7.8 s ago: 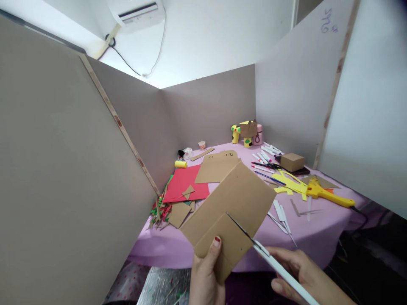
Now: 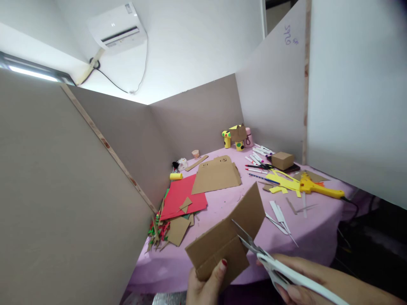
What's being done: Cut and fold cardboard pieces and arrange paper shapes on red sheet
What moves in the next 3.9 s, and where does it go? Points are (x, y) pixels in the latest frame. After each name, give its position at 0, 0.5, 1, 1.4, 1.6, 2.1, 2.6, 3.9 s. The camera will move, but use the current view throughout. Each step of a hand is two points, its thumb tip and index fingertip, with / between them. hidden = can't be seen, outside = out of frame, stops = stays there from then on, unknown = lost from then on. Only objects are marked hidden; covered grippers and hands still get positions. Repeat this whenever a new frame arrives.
white-handled scissors: hidden hidden (283, 271) (293, 274) (296, 276) (292, 274) (288, 274) (282, 266)
creased brown cardboard with green back: (226, 241) (225, 241) (234, 244) (246, 251) (242, 250) (237, 242) (228, 236) (230, 233)
left hand: (225, 258)/(220, 252) (223, 260)/(217, 249) (220, 279)/(226, 258) outside/(228, 267) (221, 303)/(227, 266) (214, 279)/(231, 260) (204, 271)/(223, 252) (206, 272)/(225, 254)

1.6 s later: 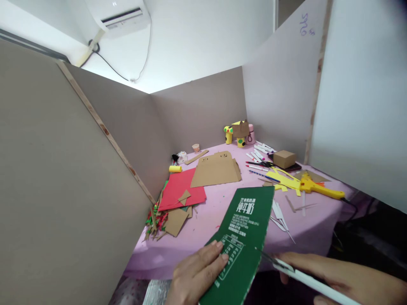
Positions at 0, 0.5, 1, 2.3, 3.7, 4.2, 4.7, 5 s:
white-handled scissors: (294, 272) (290, 270) (286, 269) (282, 262) (282, 264) (273, 253) (268, 247) (275, 222)
creased brown cardboard with green back: (240, 244) (236, 236) (228, 229) (229, 227) (231, 229) (231, 224) (228, 236) (216, 234)
left hand: (217, 294)/(225, 258) (212, 270)/(229, 253) (202, 262)/(221, 245) (204, 264)/(224, 247) (205, 263)/(224, 249) (212, 249)/(226, 237) (218, 241)/(228, 231) (209, 237)/(217, 227)
right hand: outside/(275, 263) (313, 304)/(273, 260) outside/(274, 261) (303, 295)/(266, 255) (304, 296)/(274, 256) (283, 279)/(270, 270) (272, 266)/(268, 262) (278, 235)/(268, 219)

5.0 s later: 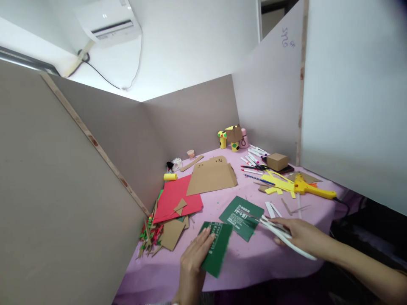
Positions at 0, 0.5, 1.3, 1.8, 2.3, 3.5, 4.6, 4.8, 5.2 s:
white-handled scissors: (275, 228) (273, 211) (278, 211) stops
creased brown cardboard with green back: (215, 247) (221, 248) (235, 253) (212, 229) (213, 227) (218, 236) (232, 248) (231, 250) (224, 248)
left hand: (208, 250)/(216, 238) (222, 250)/(219, 239) (247, 263)/(244, 249) (218, 236)/(220, 228) (214, 236)/(206, 223) (215, 242)/(211, 230) (227, 253)/(226, 248) (226, 252)/(224, 248) (221, 250)/(213, 242)
right hand: (278, 242)/(267, 225) (285, 218)/(274, 204) (248, 248)/(238, 226) (222, 232)/(218, 227) (223, 230)/(220, 227) (227, 238)/(224, 234) (245, 254)/(246, 258) (242, 258)/(244, 262) (274, 218)/(267, 204)

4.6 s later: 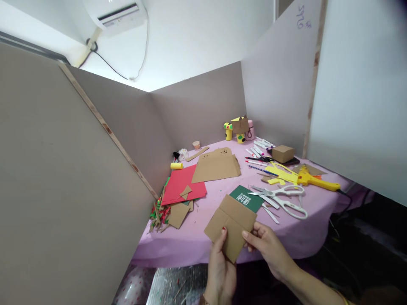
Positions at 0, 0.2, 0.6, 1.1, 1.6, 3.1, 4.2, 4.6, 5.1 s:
white-handled scissors: (278, 197) (278, 197) (278, 197) (276, 194) (276, 196) (276, 196) (284, 212) (288, 220) (269, 252)
creased brown cardboard with green back: (230, 226) (230, 228) (223, 227) (224, 222) (217, 212) (220, 205) (225, 218) (221, 222) (226, 223)
left hand: (226, 230)/(224, 226) (225, 230)/(223, 227) (220, 228)/(214, 221) (218, 222)/(213, 216) (206, 217)/(198, 208) (204, 211)/(201, 203) (222, 220)/(216, 214) (216, 223)/(212, 216) (218, 227)/(212, 217)
right hand: (241, 230)/(243, 234) (239, 234)/(240, 238) (272, 203)/(266, 191) (278, 201)/(273, 190) (226, 216)/(225, 219) (230, 208)/(227, 210) unknown

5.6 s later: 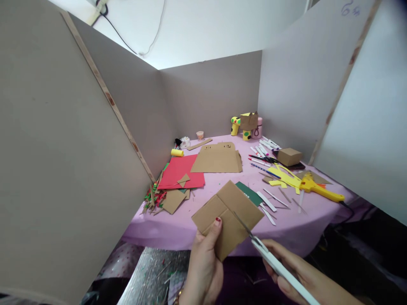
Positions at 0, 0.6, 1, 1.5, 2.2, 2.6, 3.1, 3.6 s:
white-handled scissors: (265, 252) (264, 252) (264, 253) (264, 251) (264, 252) (259, 251) stops
creased brown cardboard with green back: (227, 219) (227, 220) (228, 220) (231, 224) (230, 226) (229, 227) stops
left hand: (219, 220)/(211, 209) (220, 219)/(213, 209) (220, 220)/(213, 210) (223, 222)/(215, 211) (223, 224)/(219, 216) (223, 225)/(219, 216) (222, 228)/(211, 216) (221, 227)/(216, 219)
right hand: (276, 281)/(255, 244) (273, 280)/(255, 249) (271, 283)/(255, 250) (271, 280)/(254, 247) (274, 274)/(254, 255) (270, 277)/(251, 248) (264, 274)/(246, 248) (267, 274)/(248, 248)

